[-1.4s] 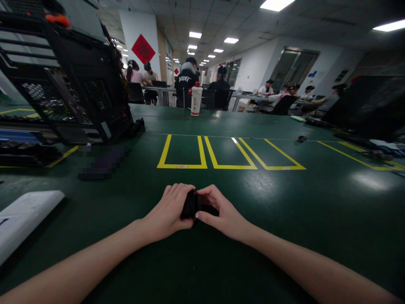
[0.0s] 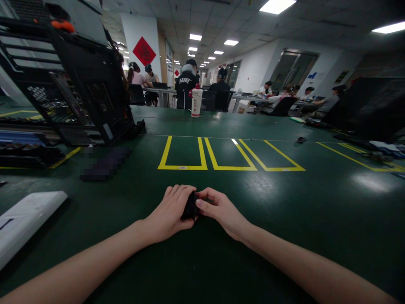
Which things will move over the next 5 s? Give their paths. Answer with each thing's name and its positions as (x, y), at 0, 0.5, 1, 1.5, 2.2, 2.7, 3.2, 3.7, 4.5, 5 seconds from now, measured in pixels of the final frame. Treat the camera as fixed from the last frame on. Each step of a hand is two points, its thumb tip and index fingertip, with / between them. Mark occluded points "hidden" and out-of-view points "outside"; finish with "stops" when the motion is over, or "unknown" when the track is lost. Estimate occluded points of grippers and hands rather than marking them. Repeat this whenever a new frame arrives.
right hand: (197, 202)/(196, 199) (196, 213)/(195, 200) (196, 207)/(194, 198) (196, 207)/(195, 197) (196, 207)/(194, 196) (197, 206)/(196, 195) (198, 208)/(196, 201) stops

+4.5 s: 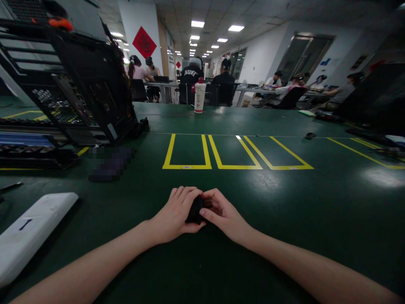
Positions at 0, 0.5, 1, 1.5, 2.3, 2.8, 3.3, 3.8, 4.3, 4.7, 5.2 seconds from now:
right hand: (201, 211)/(200, 200) (202, 213)/(200, 203) (202, 214)/(201, 203) (201, 220)/(201, 203) (202, 211)/(201, 201) (202, 216)/(201, 202) (202, 218)/(201, 202) (202, 221)/(201, 202) (202, 215)/(199, 199) stops

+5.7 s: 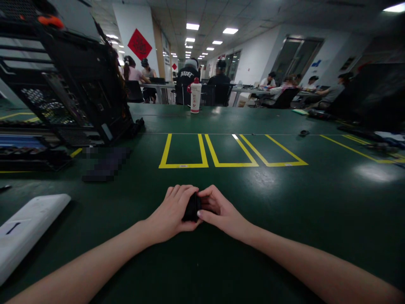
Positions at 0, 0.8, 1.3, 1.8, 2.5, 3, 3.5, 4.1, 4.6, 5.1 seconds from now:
right hand: (198, 215)/(199, 199) (198, 210)/(197, 198) (199, 212)/(198, 199) (198, 212)/(196, 197) (199, 216)/(198, 198) (198, 214)/(197, 199) (199, 214)/(196, 200) (199, 214)/(195, 201) (201, 215)/(196, 208) (202, 218)/(196, 205)

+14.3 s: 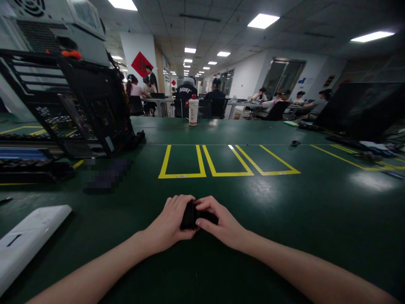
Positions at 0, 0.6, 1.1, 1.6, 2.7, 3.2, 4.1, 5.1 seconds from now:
right hand: (199, 224)/(197, 212) (198, 223)/(196, 211) (202, 224)/(200, 207) (193, 222)/(194, 207) (197, 229)/(194, 212) (197, 221)/(194, 208) (195, 219)/(194, 212) (196, 215)/(194, 210)

